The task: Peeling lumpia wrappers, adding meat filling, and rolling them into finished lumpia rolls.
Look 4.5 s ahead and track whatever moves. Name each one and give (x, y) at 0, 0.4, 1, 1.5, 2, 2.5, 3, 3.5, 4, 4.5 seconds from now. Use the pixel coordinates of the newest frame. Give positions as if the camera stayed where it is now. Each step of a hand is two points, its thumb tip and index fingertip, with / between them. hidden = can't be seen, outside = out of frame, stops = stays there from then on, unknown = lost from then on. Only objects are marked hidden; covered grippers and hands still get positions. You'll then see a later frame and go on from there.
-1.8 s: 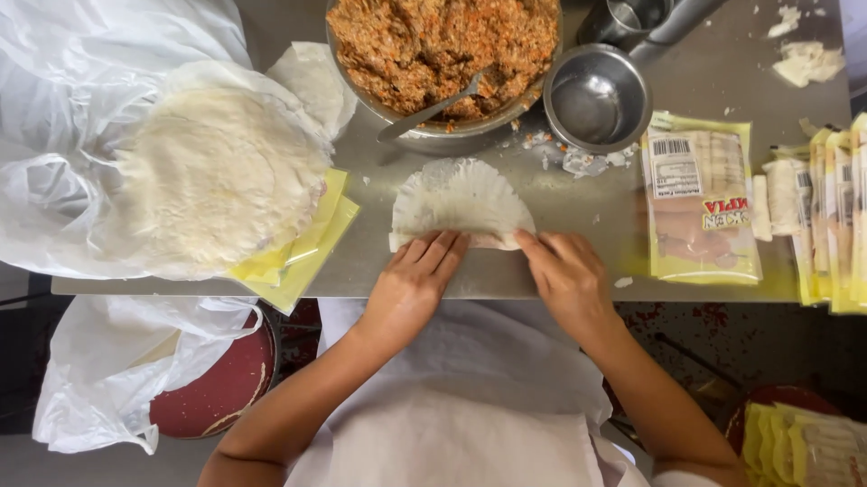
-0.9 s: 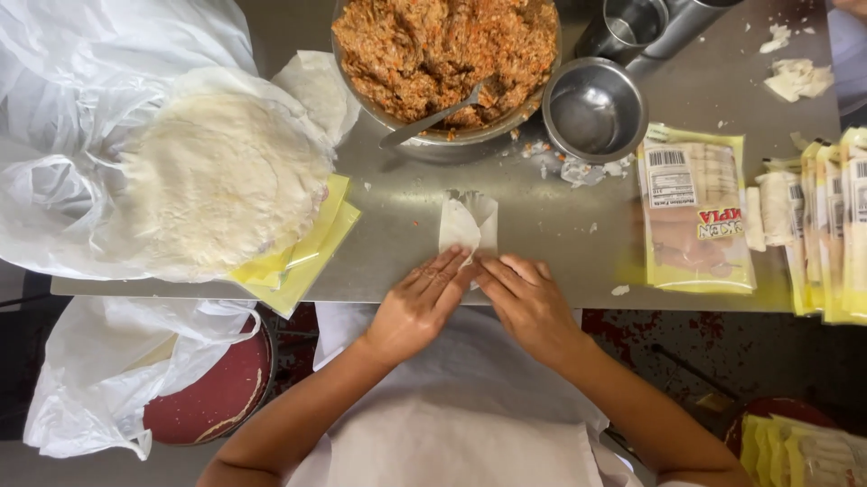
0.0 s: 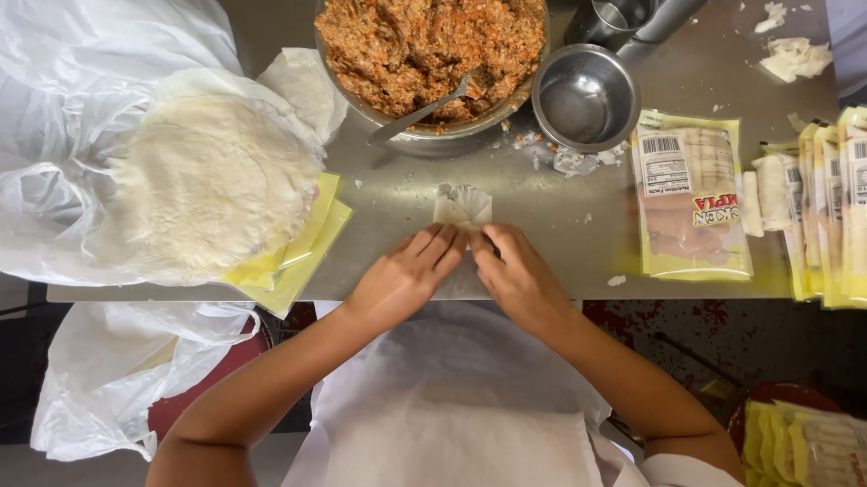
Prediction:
lumpia wrapper with filling: (463, 216) (467, 217) (461, 228) (467, 213) (466, 220) (463, 227) (628, 217) (645, 226) stops
thin lumpia wrapper: hidden hidden hidden hidden hidden hidden (214, 189) (215, 182) (439, 332) (442, 229)
yellow lumpia package: (691, 196) (691, 196) (691, 196) (691, 196) (691, 196) (691, 196) (707, 207) stops
left hand: (445, 251)/(462, 243) (445, 234)/(462, 220) (454, 216)/(460, 222) (444, 209)/(450, 219) (452, 217)/(457, 213) (410, 205)/(415, 193) (193, 206)/(204, 195) (211, 205)/(216, 203) (392, 257)/(401, 233) (422, 279)/(438, 268)
right hand: (480, 257)/(470, 243) (539, 128)/(562, 138) (489, 238)/(475, 232) (492, 217)/(481, 207) (478, 223)/(474, 211) (473, 238)/(463, 214) (621, 223)/(640, 193) (490, 250)/(486, 219) (424, 262)/(416, 216) (509, 264)/(487, 259)

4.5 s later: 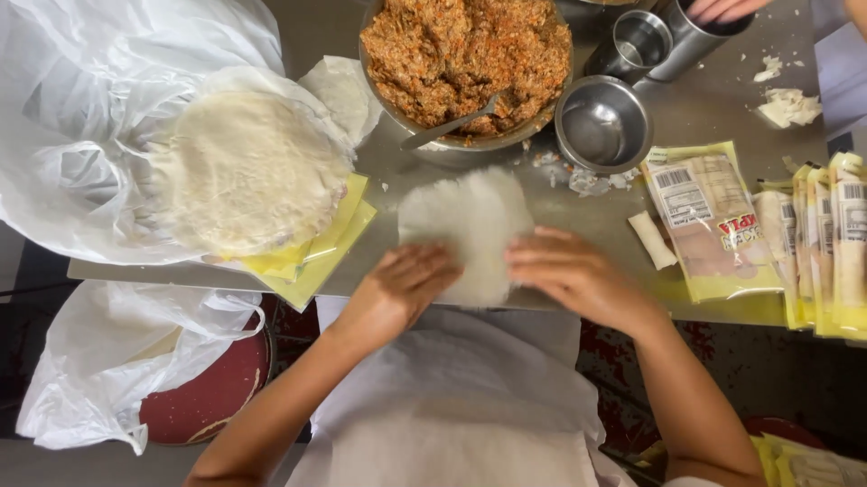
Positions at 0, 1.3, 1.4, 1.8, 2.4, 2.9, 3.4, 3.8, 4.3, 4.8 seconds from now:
metal fork: (454, 124) (592, 95) (613, 112) (576, 231) (542, 206) (426, 97) stops
portion of meat filling: hidden (504, 101) (519, 106) (471, 256) (476, 256) hidden hidden hidden hidden hidden
left hand: (446, 279)/(461, 270) (439, 300)/(455, 284) (439, 301)/(453, 289) (437, 300)/(433, 305) (436, 299)/(434, 307) (445, 212)/(442, 205) (460, 279)/(466, 262) (436, 260)/(440, 253) (462, 270)/(473, 248) (467, 257)/(474, 245)
right hand: (526, 270)/(507, 264) (581, 78)/(562, 90) (601, 91)/(579, 106) (558, 224)/(549, 230) (528, 198)/(519, 202) (497, 152)/(470, 134) (485, 279)/(481, 257) (529, 257)/(502, 243) (504, 260)/(489, 252) (489, 260)/(472, 250)

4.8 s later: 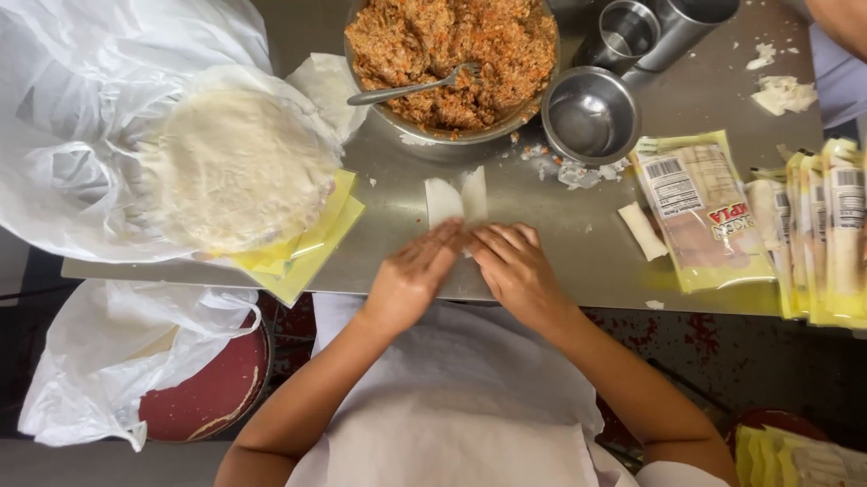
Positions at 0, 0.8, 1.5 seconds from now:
left hand: (455, 246)/(462, 235) (469, 250)/(479, 227) (458, 255)/(467, 237)
right hand: (480, 250)/(462, 240) (504, 198)/(505, 153) (489, 256)/(469, 219)

